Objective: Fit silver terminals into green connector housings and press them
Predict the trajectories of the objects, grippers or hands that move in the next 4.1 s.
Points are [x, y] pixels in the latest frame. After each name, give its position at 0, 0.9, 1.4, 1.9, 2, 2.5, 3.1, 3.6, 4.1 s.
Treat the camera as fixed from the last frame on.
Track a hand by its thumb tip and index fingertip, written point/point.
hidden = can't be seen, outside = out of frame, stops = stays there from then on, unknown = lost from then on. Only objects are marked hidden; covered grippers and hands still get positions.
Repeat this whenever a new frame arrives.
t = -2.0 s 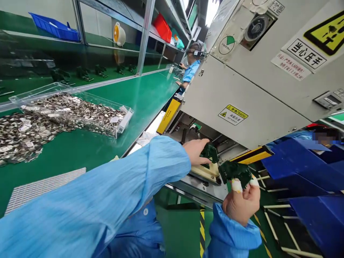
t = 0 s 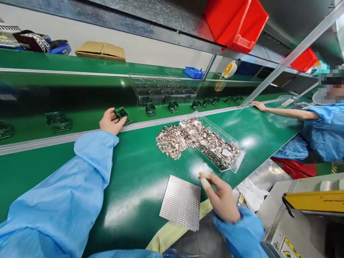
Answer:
green connector housing: [121, 115] [138, 114] stops
green connector housing: [58, 122] [60, 119] [153, 165] [185, 196] [185, 196] [186, 200] [187, 201] [183, 201] [183, 207]
left hand: [126, 118]/[114, 109] [71, 130]/[53, 117] [157, 177]/[151, 160] [186, 207]/[186, 183] [185, 207]/[186, 184] [182, 203]/[186, 189] [181, 202]/[185, 191] [180, 200]/[181, 190] [177, 208]/[182, 195]

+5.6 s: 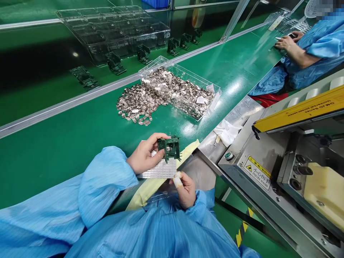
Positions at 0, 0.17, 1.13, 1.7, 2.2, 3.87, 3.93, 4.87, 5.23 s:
green connector housing: hidden hidden hidden outside outside [226, 180] [231, 179] [39, 87] [58, 82]
green connector housing: [169, 148] [169, 148] [167, 153] [170, 157] [205, 195] outside outside hidden hidden
sheet of silver strips: [159, 165] [159, 165] [156, 156] stops
left hand: [166, 153]/[168, 139] [166, 153]/[167, 139] [163, 155]/[166, 143] [163, 159]/[167, 148] [194, 190]/[204, 168] [231, 193]/[239, 171] [235, 194]/[241, 172] [51, 91]/[16, 80] [41, 95]/[6, 80]
right hand: [175, 177]/[172, 184] [175, 177]/[174, 181] [171, 159]/[169, 157] [169, 159]/[172, 154] [210, 232]/[219, 177] unknown

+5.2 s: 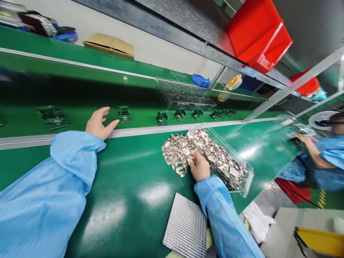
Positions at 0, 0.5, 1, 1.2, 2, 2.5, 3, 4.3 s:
green connector housing: [53, 117] [53, 117] [113, 144] [174, 197] [193, 228] [190, 228] [189, 237] [201, 201]
small silver terminal: hidden hidden [214, 208] [207, 220] hidden hidden hidden hidden
left hand: [118, 122]/[107, 108] [56, 129]/[25, 109] [124, 157]/[112, 142] [182, 219]/[175, 190] [195, 239]/[196, 216] [192, 231]/[193, 216] [188, 240]/[192, 222] [198, 204]/[205, 194]

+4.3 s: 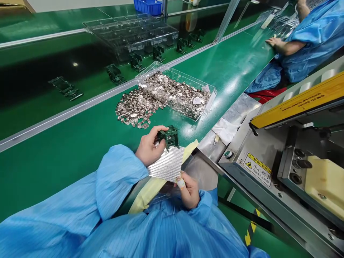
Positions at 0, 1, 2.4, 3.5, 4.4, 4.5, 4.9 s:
green connector housing: hidden outside outside outside [218, 168] [218, 171] [215, 172]
green connector housing: [168, 138] [170, 153] [175, 162] hidden outside stops
left hand: [164, 141]/[167, 130] [171, 156]/[170, 144] [174, 162]/[175, 151] [322, 200]/[334, 178] [226, 179]/[228, 157] [227, 182]/[229, 160] [224, 179]/[230, 162]
right hand: [178, 178]/[175, 188] [190, 170]/[187, 167] [177, 158]/[184, 155] unknown

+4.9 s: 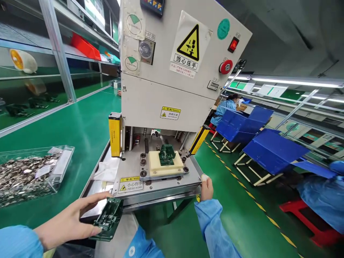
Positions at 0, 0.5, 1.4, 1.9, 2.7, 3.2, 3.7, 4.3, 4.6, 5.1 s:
green connector housing: [108, 218] outside hidden hidden hidden hidden hidden hidden hidden hidden
left hand: [103, 222]/[113, 195] outside unknown

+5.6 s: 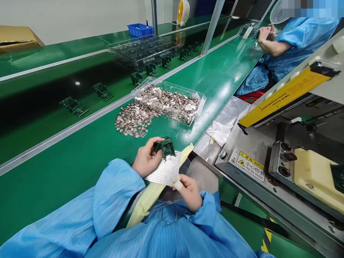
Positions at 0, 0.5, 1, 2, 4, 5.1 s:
green connector housing: [339, 179] [339, 179] [339, 179] [339, 179] [339, 179] [220, 177]
green connector housing: [165, 147] [162, 146] [164, 157] [166, 159] outside outside
sheet of silver strips: [164, 168] [164, 168] [153, 168] [153, 168] hidden hidden
left hand: [160, 152]/[163, 141] [159, 151]/[160, 140] [165, 161]/[164, 151] [163, 163]/[164, 152] outside [222, 193]/[229, 170]
right hand: [171, 181]/[170, 188] [178, 183]/[177, 190] [188, 173]/[184, 171] [169, 162]/[168, 159] outside unknown

